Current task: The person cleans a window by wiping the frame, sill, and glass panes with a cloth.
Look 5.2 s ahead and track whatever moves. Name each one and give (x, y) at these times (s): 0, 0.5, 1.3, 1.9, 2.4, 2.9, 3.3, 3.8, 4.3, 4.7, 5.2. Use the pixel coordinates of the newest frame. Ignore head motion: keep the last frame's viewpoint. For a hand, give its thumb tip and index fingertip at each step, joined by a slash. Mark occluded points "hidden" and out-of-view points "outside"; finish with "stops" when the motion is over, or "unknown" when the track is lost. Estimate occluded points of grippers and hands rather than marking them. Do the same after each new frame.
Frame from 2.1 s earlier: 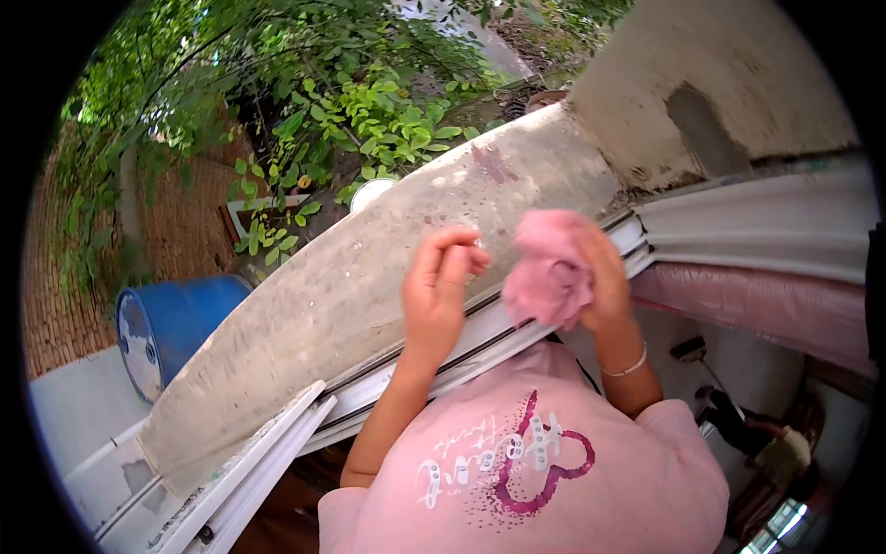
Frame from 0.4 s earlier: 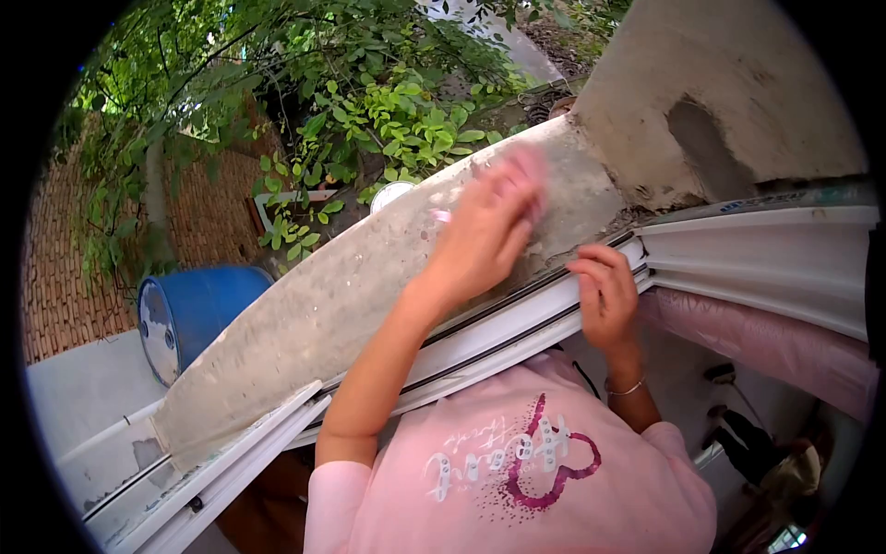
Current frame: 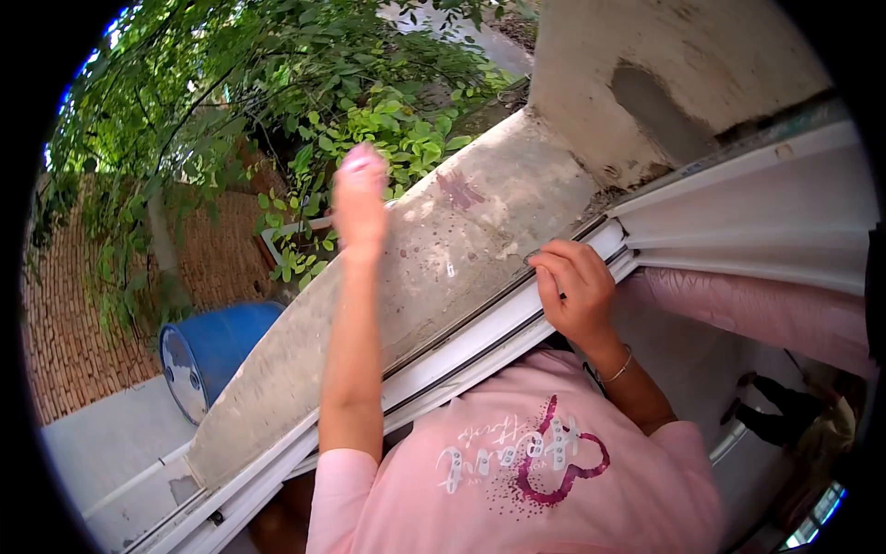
pink cleaning cloth: (361, 161) (559, 164) (325, 262) (315, 346) (275, 248) (259, 446) (306, 397) (282, 404) (269, 204) (356, 153) (430, 205)
left hand: (380, 185)/(388, 173) (537, 187)/(550, 176) (328, 251)/(330, 240) (365, 406)/(357, 393) (367, 402)/(364, 392) (392, 416)/(384, 409) (370, 403)/(364, 393) (367, 404)/(363, 392) (369, 402)/(366, 394) (368, 401)/(363, 392) (373, 416)/(372, 412)
right hand: (542, 267)/(540, 260) (542, 263)/(543, 256) (524, 264)/(517, 254) (331, 335)/(319, 333) (287, 229)/(273, 231) (278, 436)/(256, 437) (320, 375)/(307, 379) (295, 390)/(287, 399) (275, 194)/(277, 186) (349, 144)/(370, 145) (460, 152)/(439, 157)

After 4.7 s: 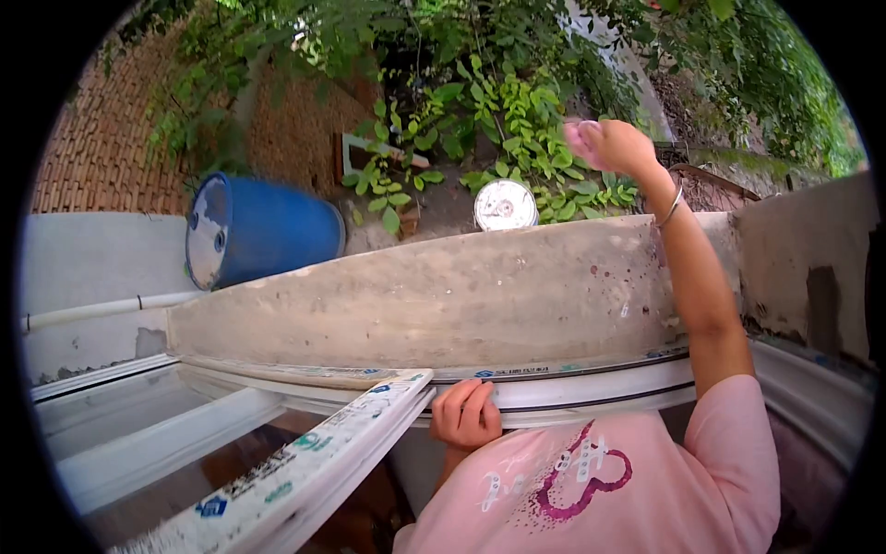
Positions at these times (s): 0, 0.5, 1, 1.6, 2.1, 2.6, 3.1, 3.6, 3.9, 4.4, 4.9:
pink cleaning cloth: (583, 141) (691, 278) (695, 410) (507, 414) (743, 356) (653, 383) (473, 413) (364, 394) (361, 402) (597, 398) (480, 418)
left hand: (482, 396)/(485, 386) (485, 415)/(492, 414) (445, 427)/(454, 430) (432, 426)/(439, 424) (323, 426)/(318, 417) (300, 431)/(297, 420) (312, 415)/(316, 410) (314, 415)/(316, 405) stops
right hand: (586, 129)/(597, 144) (747, 269)/(725, 252) (671, 402)/(683, 399) (455, 433)/(467, 422) (702, 360)/(707, 359) (603, 391)/(611, 380) (415, 417)/(426, 415) (325, 407)/(338, 401) (331, 415)/(340, 409) (562, 400)/(571, 394) (430, 421)/(442, 414)

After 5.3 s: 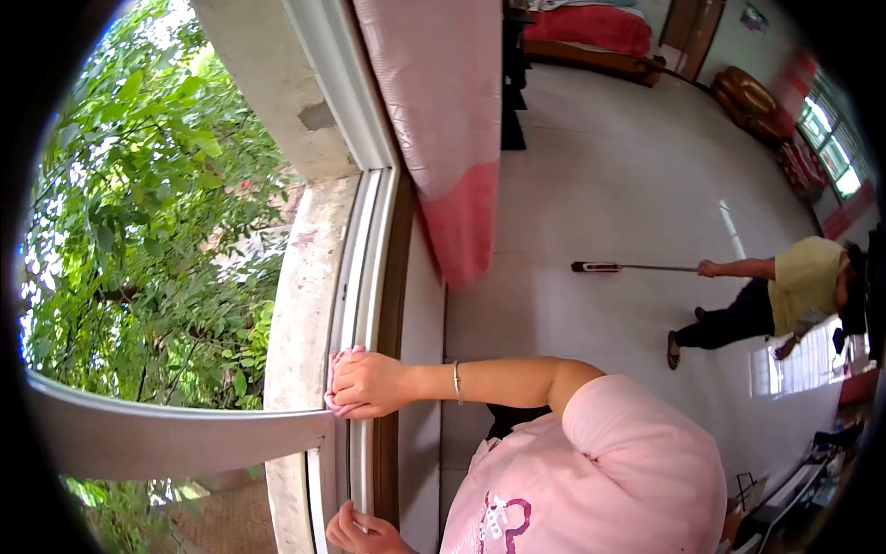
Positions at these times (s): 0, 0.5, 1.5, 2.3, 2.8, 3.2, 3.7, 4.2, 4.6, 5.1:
pink cleaning cloth: (339, 368) (364, 171) (367, 184) (386, 216) (374, 245) (376, 243) (375, 244) (375, 248) (375, 242) (383, 190)
left hand: (346, 512)/(345, 505) (332, 460)/(331, 456) (334, 463)/(332, 461) stops
right hand: (346, 412)/(344, 402) (358, 194)/(363, 193) (378, 203)/(378, 198) (391, 208)/(380, 197) (383, 240)/(357, 232) (376, 240)/(366, 234) (370, 245)/(364, 239) (369, 246)/(362, 240) (368, 246)/(363, 227) (377, 193)/(375, 178)

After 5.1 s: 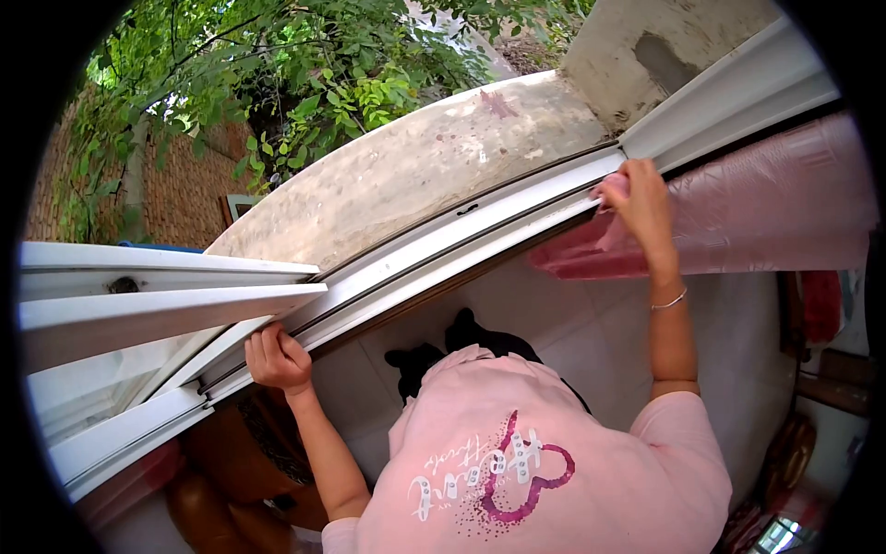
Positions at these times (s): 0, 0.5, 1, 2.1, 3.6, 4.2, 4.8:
pink cleaning cloth: (612, 190) (592, 209) (486, 277) (249, 416) (359, 482) (270, 375) (238, 408)
left hand: (277, 332)/(279, 325) (279, 332)/(281, 325) (279, 330)/(281, 325) (310, 445)/(314, 439) (352, 489)/(344, 475) (292, 361)/(270, 373) (243, 393)/(230, 396)
right hand: (606, 184)/(622, 173) (580, 201)/(594, 194) (483, 249)/(490, 248) (223, 394)/(229, 391) (251, 405)/(259, 394) (264, 401)/(267, 389) (263, 372)/(272, 363)

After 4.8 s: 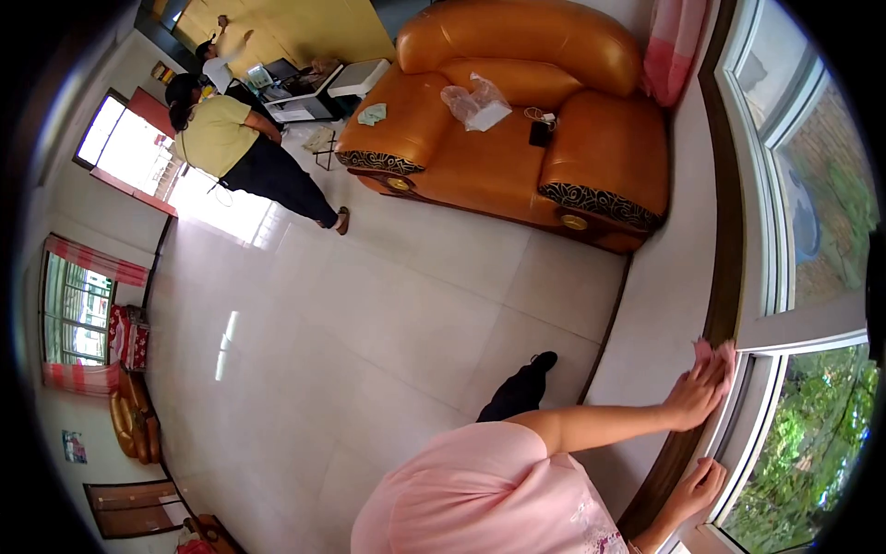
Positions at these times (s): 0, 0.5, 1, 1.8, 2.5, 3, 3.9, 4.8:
pink cleaning cloth: (714, 360) (712, 375) (727, 309) (734, 268) (748, 161) (761, 218) (745, 316) (739, 315)
white-framed sliding window sash: (806, 446) (806, 446) (806, 446) (806, 446) (806, 446) (806, 446) hidden (819, 491)
left hand: (718, 396)/(724, 365) (708, 407)/(718, 377) (727, 340)/(733, 312) (732, 286)/(741, 277) (747, 169)/(750, 149) (761, 232)/(769, 219) (750, 312)/(758, 303) (751, 307)/(753, 306)
right hand: (711, 461)/(705, 465) (710, 458)/(704, 462) (731, 438)/(723, 441) (747, 398)/(745, 403) (740, 401)/(738, 410) (743, 383)/(743, 386) (727, 533)/outside outside

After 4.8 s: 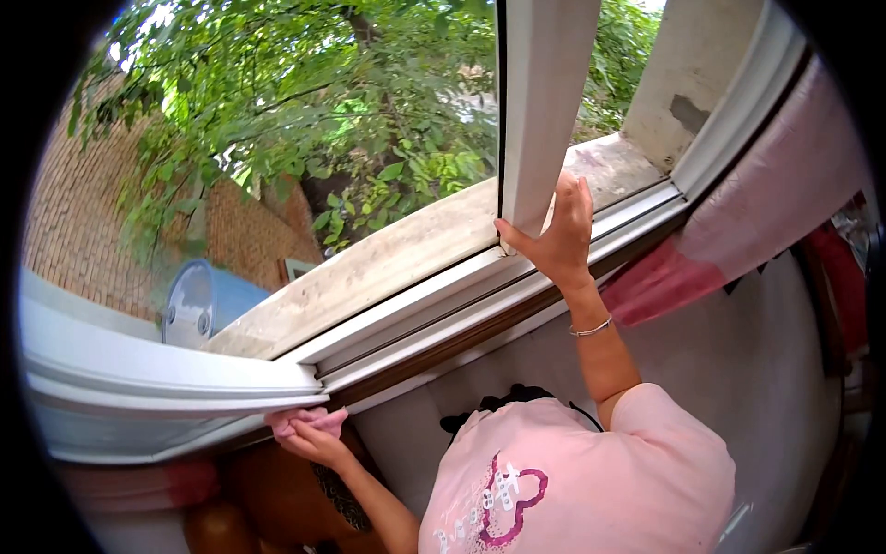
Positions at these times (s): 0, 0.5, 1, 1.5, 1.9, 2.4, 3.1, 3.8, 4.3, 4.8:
pink cleaning cloth: (305, 422) (305, 424) (307, 424) (304, 422) (304, 422) (306, 419) (118, 399) (337, 394) (312, 415) (262, 503)
white-framed sliding window sash: (312, 173) (362, 154) (356, 152) (465, 138) (476, 136) (342, 215) (342, 215) (342, 215) (342, 215) hidden
left hand: (289, 421)/(287, 412) (288, 422)/(279, 413) (292, 424)/(285, 415) (286, 420)/(281, 412) (285, 420)/(279, 411) (294, 409)/(299, 404) (126, 394)/(125, 381) (355, 396)/(329, 389) (322, 428)/(311, 417) (260, 504)/(257, 493)
right hand: (502, 222)/(546, 167) (594, 180)/(660, 154) (661, 160)/(708, 148) (680, 153)/(740, 164) (686, 151)/(742, 164) (693, 156)/(732, 169) (523, 256)/(521, 255) (524, 257)/(523, 255) (375, 433)/(390, 440) (252, 496)/(246, 486)

